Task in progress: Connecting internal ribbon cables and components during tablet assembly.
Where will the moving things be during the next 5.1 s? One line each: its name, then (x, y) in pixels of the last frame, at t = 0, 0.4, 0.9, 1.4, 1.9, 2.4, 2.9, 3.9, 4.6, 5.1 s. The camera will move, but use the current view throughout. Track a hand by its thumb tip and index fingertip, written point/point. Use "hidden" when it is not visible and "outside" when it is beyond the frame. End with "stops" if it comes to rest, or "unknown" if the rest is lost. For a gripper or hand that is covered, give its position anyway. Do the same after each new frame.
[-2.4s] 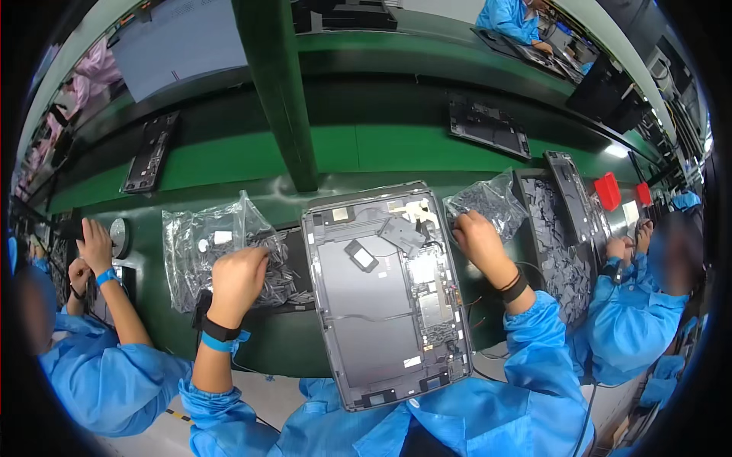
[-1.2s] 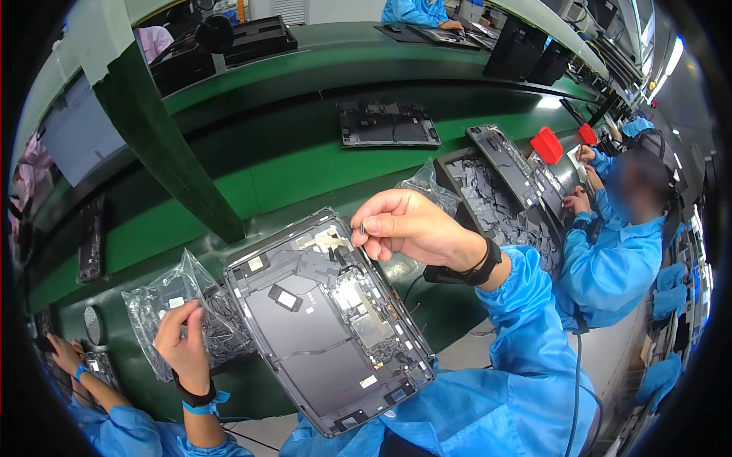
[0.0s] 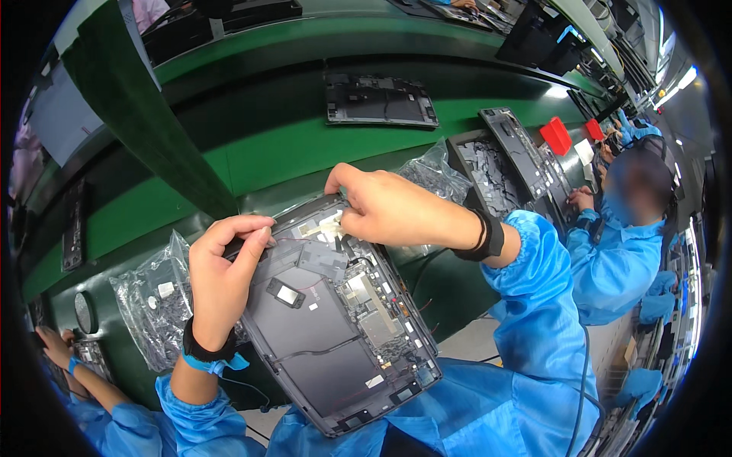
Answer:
thin gray button strip: hidden hidden hidden hidden (289, 230) (300, 242) (310, 210) hidden hidden hidden
right hand: (349, 214)/(337, 189) (352, 220)/(335, 201) (352, 212)/(333, 194) (347, 212)/(331, 197) (319, 245)/(324, 234) (314, 250)/(310, 244) (322, 221)/(328, 208) (336, 206)/(338, 202) (335, 212)/(338, 205) (333, 213)/(336, 205)

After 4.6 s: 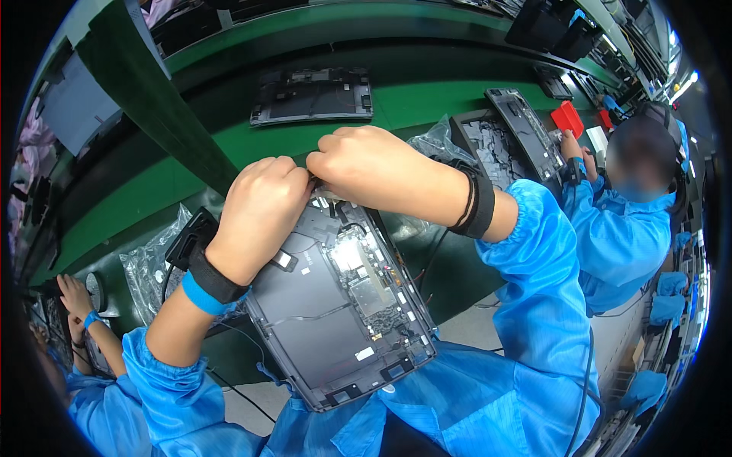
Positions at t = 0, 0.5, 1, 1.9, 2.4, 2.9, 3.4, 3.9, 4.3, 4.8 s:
gray plastic cover plate: (318, 227) (318, 227) (324, 229) (331, 186) (328, 187) (333, 188) (333, 184) (330, 183) (335, 194) (340, 187)
left hand: (300, 189)/(295, 185) (299, 189)/(294, 184) (297, 242)/(315, 214) (304, 190)/(309, 177) (299, 187)/(303, 173) (306, 191)/(313, 181) (303, 187)/(308, 175) (302, 189)/(309, 180) (249, 307)/(216, 257) (295, 339)/(265, 296)
right hand: (331, 179)/(334, 173) (330, 181)/(332, 172) (363, 188)/(356, 180) (360, 220)/(348, 200) (350, 221)/(338, 204) (348, 228)/(344, 214) (351, 221)/(343, 207) (365, 231)/(349, 206) (388, 228)/(383, 176) (390, 279)/(378, 223)

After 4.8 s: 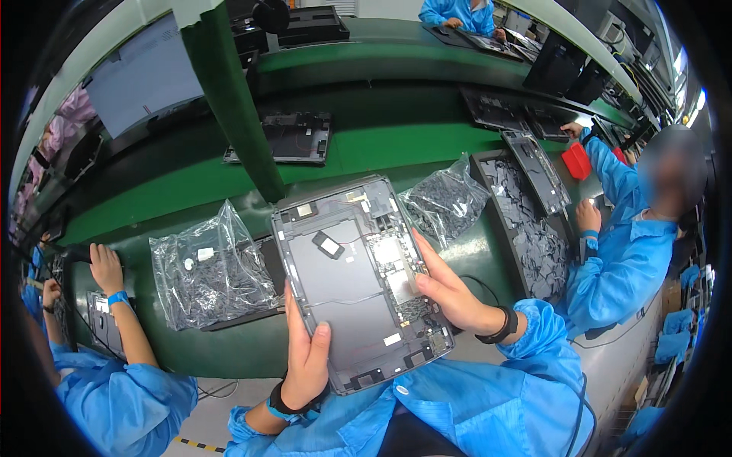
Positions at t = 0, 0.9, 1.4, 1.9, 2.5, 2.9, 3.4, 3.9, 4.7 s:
open gray tablet chassis: (360, 283) (397, 177) (372, 123) (363, 124) stops
open gray tablet chassis: (286, 138) (286, 138) (260, 146) (174, 155) (305, 294) (352, 281) (367, 269) stops
gray plastic cover plate: (379, 200) (407, 111) (385, 103) hidden hidden hidden hidden hidden hidden
gray plastic cover plate: hidden hidden hidden hidden (318, 195) (370, 196) (377, 192) (374, 242) (374, 242)
small dark button piece: hidden hidden hidden hidden hidden hidden (417, 188) (391, 181) hidden
left hand: (323, 327)/(299, 287) (250, 191)/(255, 168) (238, 157)/(236, 150) (149, 164)/(149, 166) (225, 287)/(216, 258) (281, 280)/(273, 246) (375, 217)/(383, 191) (388, 286)/(400, 271) (271, 259)/(272, 255)
right hand: (415, 280)/(407, 234) (463, 189)/(446, 160) (400, 122)/(395, 111) (420, 192)/(418, 190) (424, 221)/(424, 218) (436, 207)/(436, 200) (424, 179)/(411, 181) (396, 176)/(403, 177) (405, 184)/(399, 170)

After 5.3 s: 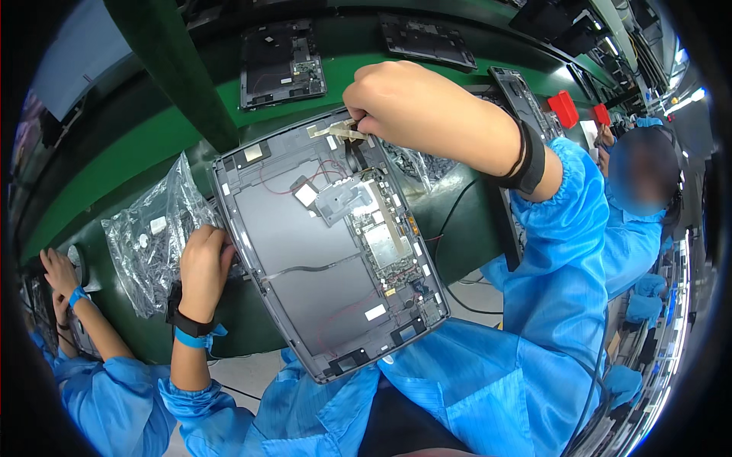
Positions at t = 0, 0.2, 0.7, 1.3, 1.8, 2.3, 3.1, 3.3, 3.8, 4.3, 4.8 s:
small dark button piece: hidden hidden hidden hidden (361, 106) (364, 106) (350, 121) hidden hidden hidden hidden
left hand: (228, 250)/(223, 241) (228, 245)/(223, 240) (190, 230)/(192, 230) (252, 191)/(265, 169) (265, 171)/(270, 158) (269, 171)/(272, 161) (270, 174)/(275, 163) (272, 176)/(276, 163) (272, 176)/(275, 163) (270, 166)/(274, 157) (253, 139)/(265, 136)
right hand: (365, 121)/(367, 111) (368, 120)/(369, 111) (366, 106)/(367, 101) (360, 115)/(369, 109) (371, 108)/(362, 103) (373, 105)/(365, 103) (361, 125)/(356, 116) (368, 113)/(359, 106) (355, 123)/(342, 112) (353, 119)/(345, 110) (356, 113)/(351, 100)

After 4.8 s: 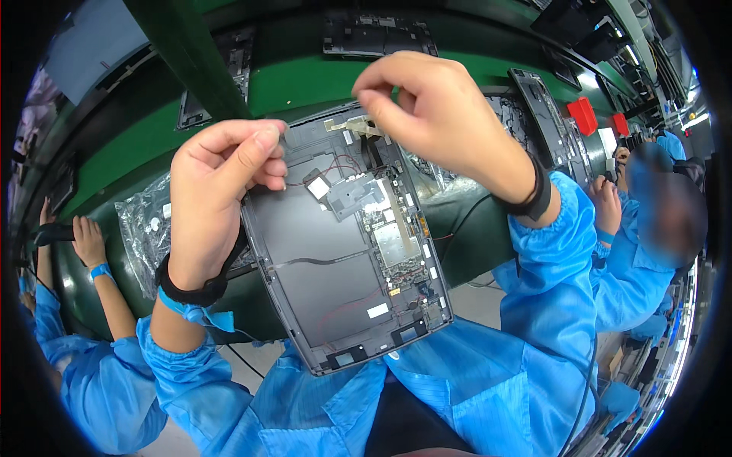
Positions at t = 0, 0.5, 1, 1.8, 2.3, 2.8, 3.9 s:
gray plastic cover plate: (353, 195) (353, 195) (353, 195) (353, 195) (353, 195) (353, 195) (362, 168)
thin gray button strip: (281, 133) (295, 119) (309, 101) hidden hidden hidden hidden
left hand: (267, 131)/(280, 127) (276, 132)/(293, 118) (290, 107)/(318, 41) (323, 118)/(324, 105) (322, 122)/(324, 112) (320, 125)/(318, 117) (315, 196)/(343, 149)
right hand: (374, 108)/(370, 95) (315, 128)/(317, 123) (324, 103)/(337, 93) (365, 110)/(368, 107) (354, 120)/(351, 114) (353, 119)/(355, 115) (396, 172)/(396, 157)

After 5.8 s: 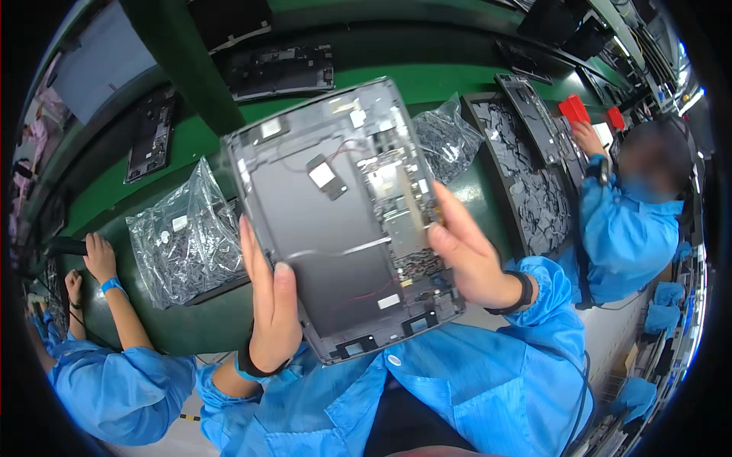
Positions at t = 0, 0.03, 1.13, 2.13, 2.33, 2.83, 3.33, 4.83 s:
open gray tablet chassis: (343, 219) (344, 216) (375, 62) stops
open gray tablet chassis: (280, 72) (280, 72) (280, 72) (312, 268) (352, 246) (362, 234) stops
gray plastic cover plate: hidden hidden hidden (289, 139) (372, 147) (379, 148) (403, 202) (389, 169)
small dark button piece: hidden hidden hidden hidden hidden (419, 110) (399, 116) hidden
left hand: (281, 270)/(259, 220) (284, 263)/(263, 211) (190, 111)/(181, 102) (197, 193)/(212, 166) (288, 162)/(298, 145) (369, 174)/(371, 143) (394, 232)/(411, 199) (249, 193)/(249, 190)
right hand: (427, 229)/(413, 174) (436, 222)/(418, 169) (406, 46)/(405, 43) (414, 157)/(416, 156) (412, 155)/(416, 155) (429, 112)/(417, 103) (407, 113)/(400, 111) (403, 116)/(395, 104)

